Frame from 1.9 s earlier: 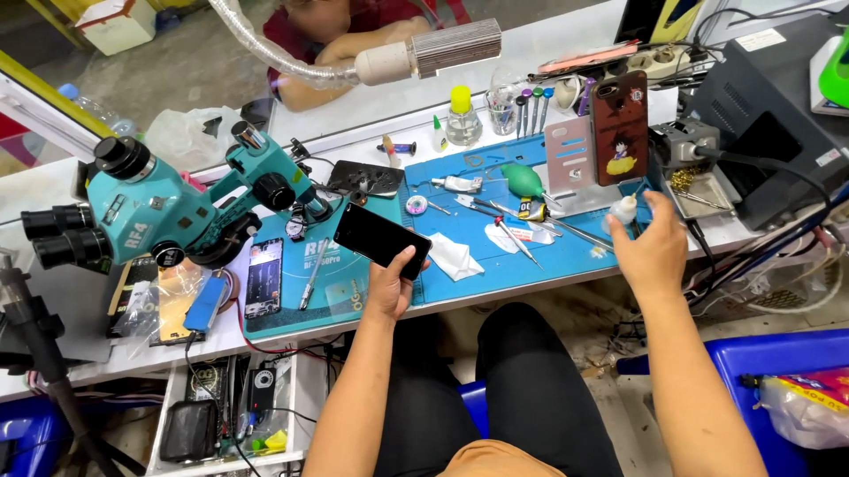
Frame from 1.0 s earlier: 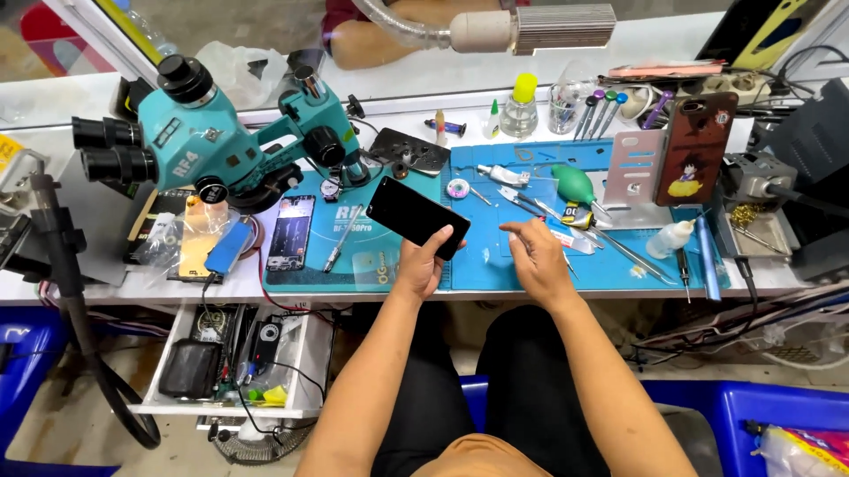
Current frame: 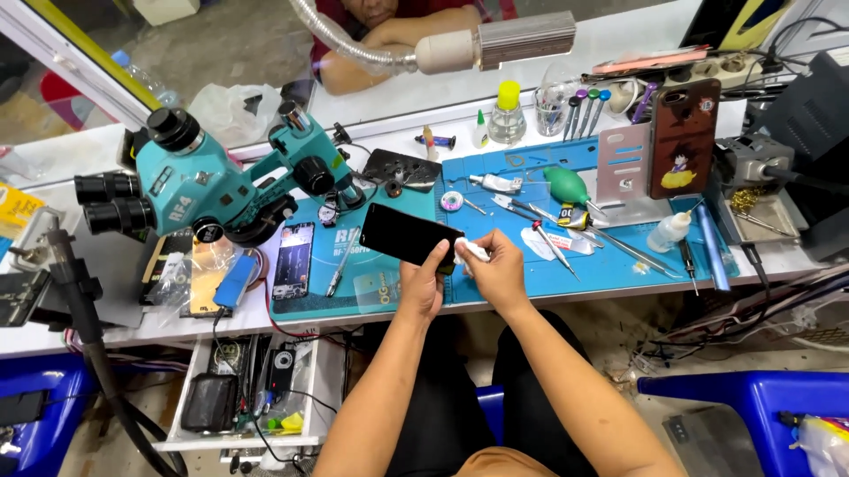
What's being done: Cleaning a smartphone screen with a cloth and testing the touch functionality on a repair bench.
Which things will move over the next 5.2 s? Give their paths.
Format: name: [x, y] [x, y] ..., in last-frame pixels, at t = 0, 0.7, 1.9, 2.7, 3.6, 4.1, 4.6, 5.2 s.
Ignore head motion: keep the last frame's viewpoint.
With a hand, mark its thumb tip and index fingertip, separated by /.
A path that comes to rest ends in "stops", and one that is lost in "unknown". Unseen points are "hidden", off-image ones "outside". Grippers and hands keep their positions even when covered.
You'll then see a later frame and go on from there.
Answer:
black smartphone: [411, 238] [401, 210] [411, 251] [438, 268] [484, 307] [445, 286] [431, 286] [411, 285]
white cleaning cloth: [474, 252] [465, 303] [493, 278] [524, 278] [519, 291] [530, 325] [514, 280] [493, 328]
left hand: [448, 244]/[434, 228] [432, 209]/[422, 200] [457, 257]/[443, 243] [491, 294]/[477, 266] [521, 349]/[514, 310] [484, 311]/[472, 281] [472, 293]/[466, 283] [452, 293]/[441, 287]
right hand: [457, 246]/[472, 251] [453, 304]/[467, 303] [478, 269]/[492, 271] [501, 276]/[514, 275] [503, 287]/[515, 285] [517, 326]/[527, 323] [494, 275]/[511, 281] [476, 320]/[494, 325]

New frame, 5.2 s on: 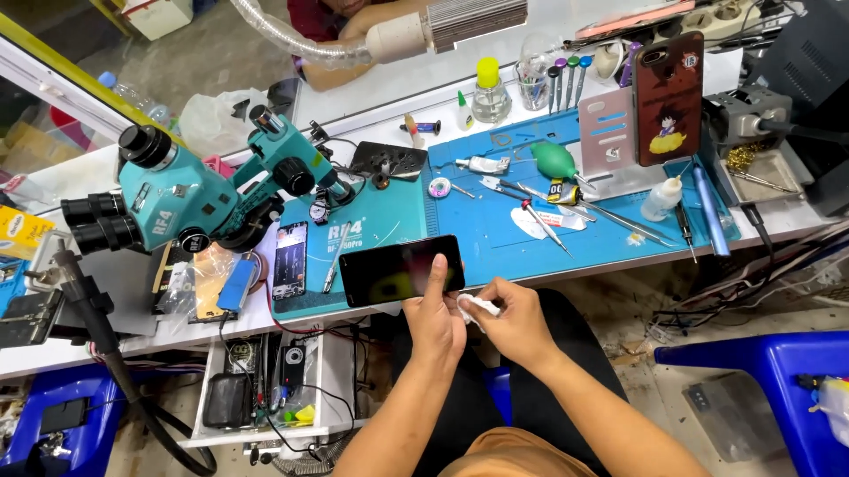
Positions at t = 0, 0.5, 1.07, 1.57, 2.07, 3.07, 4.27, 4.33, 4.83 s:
black smartphone: [402, 270] [405, 275] [414, 285] [431, 285] [401, 276] [417, 274] [434, 283] [438, 285] [477, 293]
white cleaning cloth: [476, 307] [477, 296] [506, 231] [516, 228] stops
left hand: [444, 275]/[433, 270] [453, 279]/[448, 279] [453, 287]/[444, 279] [471, 290]/[461, 281] [436, 268]/[435, 258] [457, 267]/[444, 254] [453, 276]/[457, 260] [455, 279]/[459, 258] [495, 296]/[487, 256]
right hand: [462, 300]/[481, 305] [468, 278]/[480, 293] [502, 232]/[508, 220] [482, 227]/[485, 205] outside unknown

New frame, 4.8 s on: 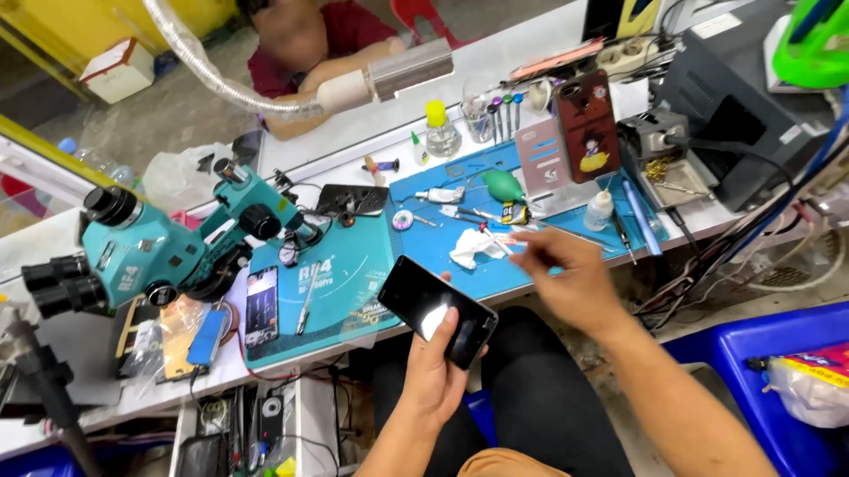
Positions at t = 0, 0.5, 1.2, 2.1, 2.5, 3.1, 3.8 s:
black smartphone: [438, 311] [402, 304] [383, 295] [384, 294] [402, 295] [395, 301] [376, 312]
left hand: [453, 311]/[445, 277] [411, 306]/[401, 283] [397, 296]/[391, 280] [405, 295]/[396, 280] [409, 290]/[416, 293] [398, 298]/[411, 285] [381, 313]/[386, 299]
right hand: [513, 257]/[509, 238] outside [802, 103]/[776, 120] [444, 319]/[455, 241] [446, 332]/[451, 249] [445, 321]/[443, 314] [489, 305]/[487, 313]

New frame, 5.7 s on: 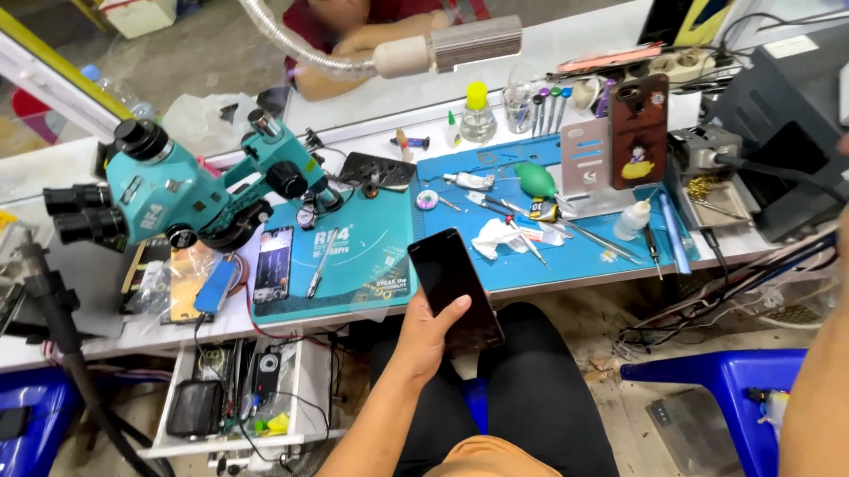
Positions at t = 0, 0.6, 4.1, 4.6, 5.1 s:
left hand: [466, 297]/[460, 278] [481, 306]/[471, 285] [457, 292]/[445, 275] [476, 300]/[458, 278] [476, 305]/[460, 281]

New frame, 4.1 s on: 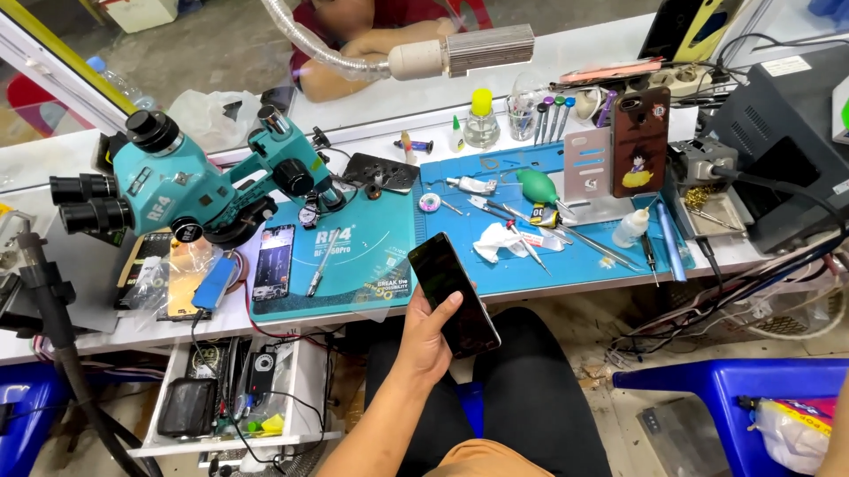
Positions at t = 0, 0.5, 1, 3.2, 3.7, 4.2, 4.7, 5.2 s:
black smartphone: [454, 295] [463, 304] [463, 306] [458, 302] [472, 319] [473, 321] [479, 328] [495, 356]
left hand: [462, 295]/[450, 277] [481, 303]/[463, 281] [481, 307]/[465, 284] [458, 294]/[453, 269] [480, 314]/[474, 289] [480, 317]/[476, 290] [481, 319]/[480, 291] [493, 343]/[505, 322]

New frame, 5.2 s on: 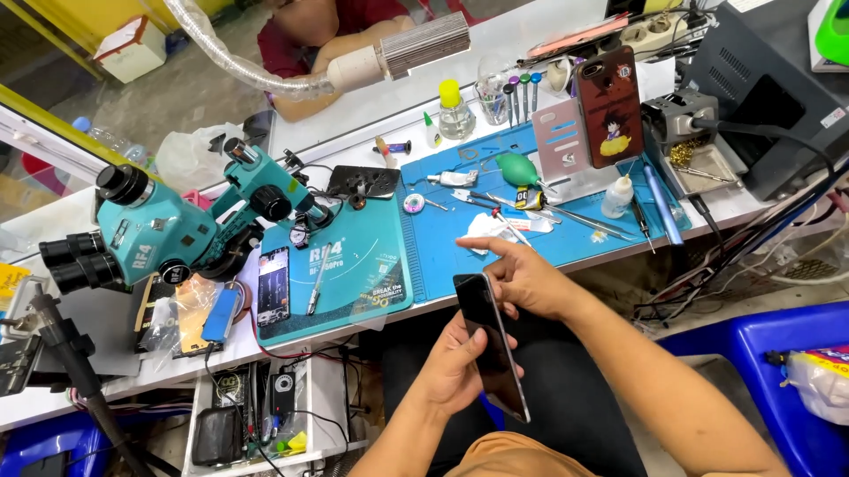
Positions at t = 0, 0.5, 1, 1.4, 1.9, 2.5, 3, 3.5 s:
black smartphone: [491, 347] [494, 346] [445, 287] [420, 282] [415, 278] [420, 281] [438, 283] [446, 291]
left hand: [486, 334]/[498, 311] [460, 313]/[502, 307] [447, 289]/[434, 269] [423, 287]/[407, 264] [420, 285]/[403, 261] [426, 285]/[409, 264] [449, 289]/[431, 268] [449, 297]/[443, 283]
right hand: [496, 293]/[456, 243] [505, 294]/[494, 238] [635, 201]/[629, 182] unknown

